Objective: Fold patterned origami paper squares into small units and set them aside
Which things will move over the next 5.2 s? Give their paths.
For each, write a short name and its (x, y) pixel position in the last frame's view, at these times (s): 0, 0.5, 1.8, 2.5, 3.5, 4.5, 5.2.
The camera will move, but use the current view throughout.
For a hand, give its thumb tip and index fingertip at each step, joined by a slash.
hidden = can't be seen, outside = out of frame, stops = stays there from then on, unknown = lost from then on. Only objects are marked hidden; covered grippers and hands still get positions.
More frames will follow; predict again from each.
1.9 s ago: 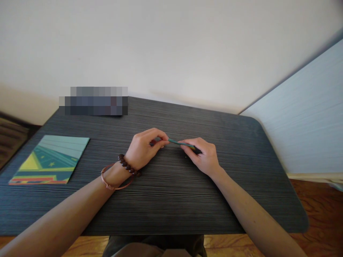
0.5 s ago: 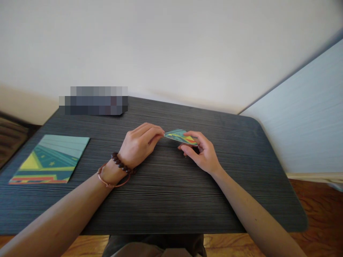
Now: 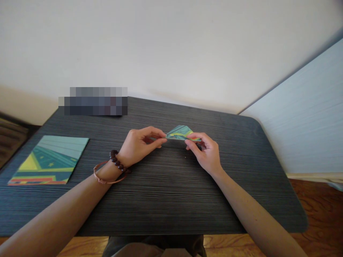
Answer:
folded green patterned origami paper: (181, 134) (180, 135) (177, 135) (178, 134) (178, 135) (173, 140) (170, 142)
left hand: (167, 142)/(165, 137) (168, 140)/(168, 137) (166, 143)/(166, 139) (164, 137)/(166, 143) (167, 141)/(165, 145) (170, 142)/(170, 133) (172, 143)/(171, 136)
right hand: (188, 142)/(188, 139) (188, 143)/(188, 133) (192, 138)/(186, 139) (194, 136)/(189, 137) (193, 137)/(189, 140) (180, 149)/(181, 137) (180, 151)/(176, 148)

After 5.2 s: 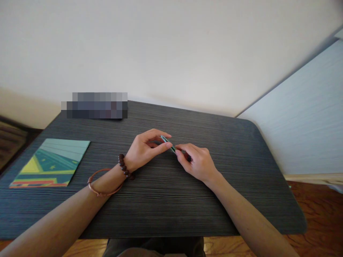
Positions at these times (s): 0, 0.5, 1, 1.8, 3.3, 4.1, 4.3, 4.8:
folded green patterned origami paper: (169, 144) (171, 145) (171, 147) (173, 152) (172, 150) (172, 145) stops
left hand: (171, 146)/(170, 138) (171, 146)/(169, 134) (169, 148)/(160, 158) (168, 149)/(162, 154) (166, 147)/(172, 139) (165, 142)/(173, 135) (171, 144)/(173, 136) (172, 149)/(173, 139)
right hand: (179, 153)/(175, 151) (182, 151)/(179, 154) (181, 151)/(179, 152) (179, 152)/(182, 158) (182, 149)/(175, 142) (183, 148)/(176, 142) (183, 148)/(175, 144) (179, 148)/(180, 137)

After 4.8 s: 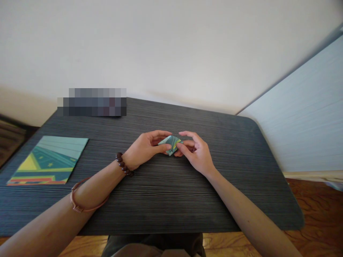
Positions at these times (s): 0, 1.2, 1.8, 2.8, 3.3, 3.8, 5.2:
left hand: (172, 147)/(173, 136) (173, 143)/(174, 139) (169, 146)/(173, 138) (170, 142)/(172, 138) (174, 150)/(175, 140) (173, 151)/(172, 148) (171, 144)/(172, 141)
right hand: (179, 146)/(180, 134) (182, 143)/(177, 144) (185, 141)/(181, 141) (183, 142)/(179, 142) (180, 145)/(177, 145) (180, 145)/(176, 146) (179, 147)/(175, 148)

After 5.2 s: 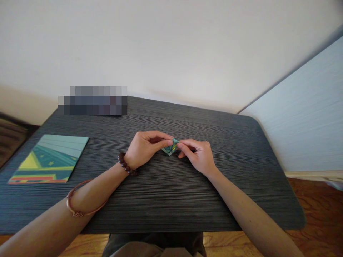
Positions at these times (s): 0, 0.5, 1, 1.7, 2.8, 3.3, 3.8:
folded green patterned origami paper: (171, 148) (170, 148) (171, 148) (170, 149) (174, 146) (174, 149) (176, 152)
left hand: (172, 143)/(172, 140) (173, 142)/(171, 140) (173, 147)/(173, 141) (174, 144)/(171, 143) (177, 154)/(176, 153) (176, 157)/(174, 159) (176, 146)/(178, 152)

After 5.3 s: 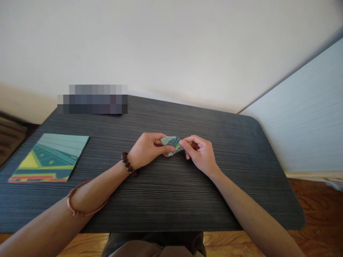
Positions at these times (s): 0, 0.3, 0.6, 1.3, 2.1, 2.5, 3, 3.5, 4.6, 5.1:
left hand: (175, 149)/(173, 145) (175, 152)/(174, 139) (169, 153)/(172, 144) (167, 151)/(170, 149) (169, 153)/(170, 149) (168, 149)/(170, 148) (172, 155)/(176, 148) (171, 153)/(175, 147) (170, 150)/(175, 148) (172, 146)/(173, 147)
right hand: (181, 143)/(181, 147) (183, 143)/(182, 144) (180, 144)/(181, 143) (180, 153)/(176, 148) (181, 154)/(177, 149) (182, 150)/(179, 147) (183, 149)/(180, 148) (183, 152)/(177, 151) (181, 150)/(179, 149) (182, 148)/(181, 148)

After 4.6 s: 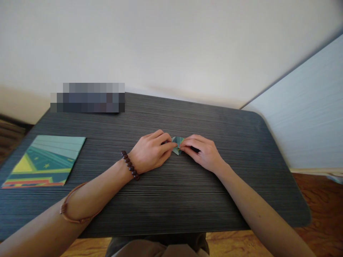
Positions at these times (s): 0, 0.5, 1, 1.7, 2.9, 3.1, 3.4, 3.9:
left hand: (171, 149)/(177, 147) (173, 145)/(175, 146) (172, 143)/(170, 144) (172, 143)/(165, 143) (171, 143)/(176, 137) (170, 143)/(176, 138) stops
right hand: (183, 149)/(180, 148) (183, 147)/(182, 147) (181, 143)/(185, 147) (181, 143)/(186, 144) (185, 145)/(189, 144) (187, 145)/(189, 144) (179, 145)/(186, 142) (184, 143)/(186, 142)

